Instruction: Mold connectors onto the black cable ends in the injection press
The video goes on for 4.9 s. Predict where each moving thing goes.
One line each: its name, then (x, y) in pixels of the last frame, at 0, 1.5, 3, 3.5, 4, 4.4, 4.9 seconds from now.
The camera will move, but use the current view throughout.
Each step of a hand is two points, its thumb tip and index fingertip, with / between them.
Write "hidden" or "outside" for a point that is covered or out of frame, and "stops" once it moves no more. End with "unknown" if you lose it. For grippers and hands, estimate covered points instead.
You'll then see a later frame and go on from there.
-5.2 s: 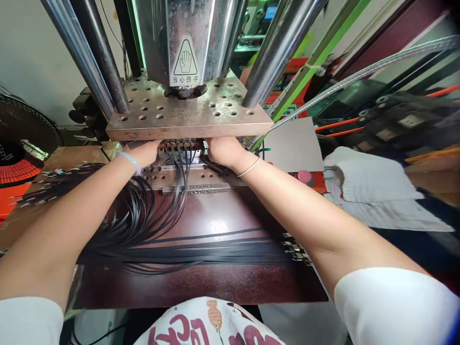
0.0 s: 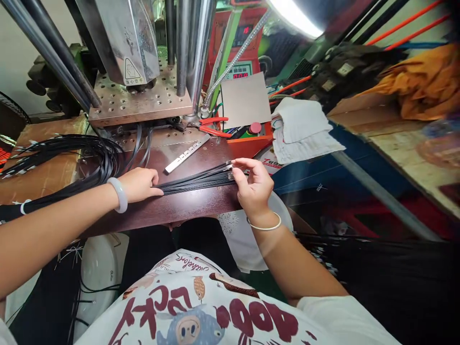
slotted metal fixture bar: (187, 154) hidden (182, 175) (176, 177) (178, 175) (173, 176) (174, 175)
small bunch of black cables: (198, 180) (163, 183) (173, 198) (176, 202) (177, 198) (176, 199) (173, 201)
left hand: (163, 194)/(156, 188) (179, 161)/(190, 164) (168, 171)/(176, 173) (165, 174)/(170, 176) (166, 175)/(173, 176) (159, 174)/(166, 175) (157, 174)/(164, 176)

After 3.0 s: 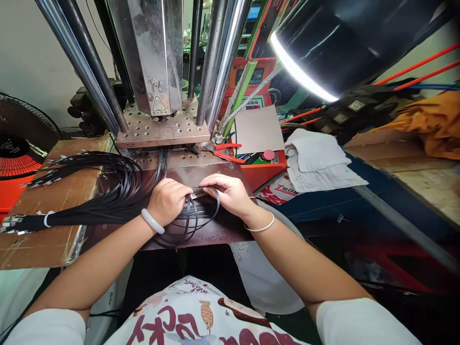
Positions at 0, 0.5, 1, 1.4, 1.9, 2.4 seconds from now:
left hand: (184, 192)/(192, 195) (181, 195)/(185, 196) (182, 196)/(188, 197) (175, 194)/(181, 194) (173, 194)/(180, 196) (154, 185)/(158, 173)
right hand: (202, 189)/(200, 188) (201, 193)/(194, 198) (210, 186)/(207, 188) (208, 189)/(203, 192) (202, 196)/(199, 192) (222, 209)/(224, 213)

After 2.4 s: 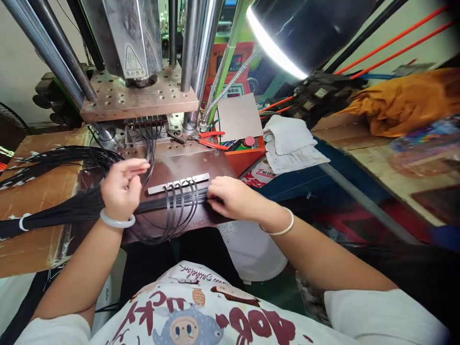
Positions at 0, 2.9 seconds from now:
small bunch of black cables: (149, 153) (133, 173)
left hand: (141, 176)/(145, 163) (107, 139)/(115, 147)
right hand: (211, 194)/(212, 198) (250, 173)/(243, 174)

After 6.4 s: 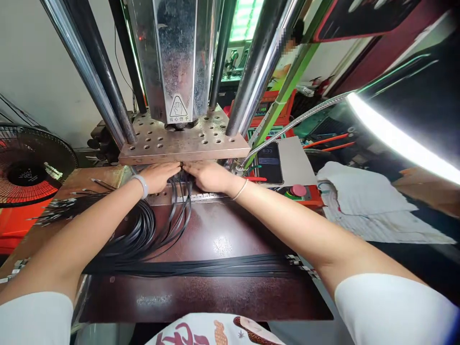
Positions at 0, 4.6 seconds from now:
small bunch of black cables: (178, 211) (196, 227)
left hand: (165, 178)/(179, 168) outside
right hand: (197, 175)/(187, 165) (272, 280)/(263, 271)

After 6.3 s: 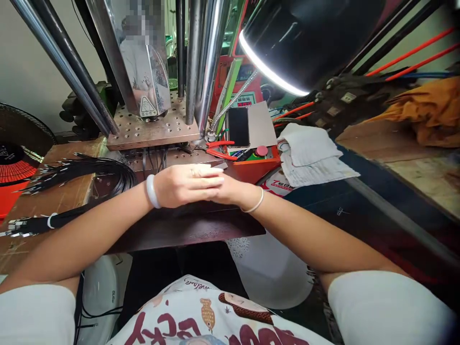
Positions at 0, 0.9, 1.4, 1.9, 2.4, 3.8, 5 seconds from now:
slotted metal fixture bar: (214, 168) (214, 168) (189, 194) (188, 195) (186, 195) (189, 195) (192, 194)
small bunch of black cables: (190, 206) (179, 204) (183, 217) (186, 222) (182, 221) (187, 221) (186, 221)
left hand: (202, 190)/(213, 191) (181, 182)/(186, 184) (181, 189)/(191, 191) (182, 191)/(184, 193) (173, 189)/(182, 190) (169, 187)/(170, 191) (177, 201)/(182, 205)

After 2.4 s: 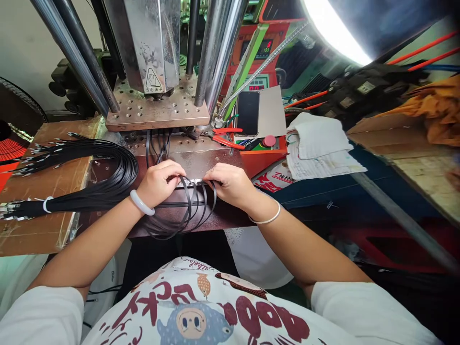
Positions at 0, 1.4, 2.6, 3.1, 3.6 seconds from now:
slotted metal fixture bar: (191, 182) (192, 183) (194, 182) (179, 191) (179, 191)
slotted metal fixture bar: hidden hidden (155, 123) (155, 123) (166, 129)
small bunch of black cables: (157, 149) (157, 149) (157, 149) (157, 149) (166, 157)
small bunch of black cables: (185, 209) (192, 210) (190, 209) (176, 215) (176, 215)
left hand: (177, 176)/(186, 178) (173, 174)/(173, 178) (179, 188)/(184, 193) (118, 141)/(119, 143) (150, 135)/(146, 132)
right hand: (209, 179)/(202, 184) (233, 173)/(225, 175) (216, 181)/(215, 178) (205, 154)/(203, 153) (173, 114)/(178, 123)

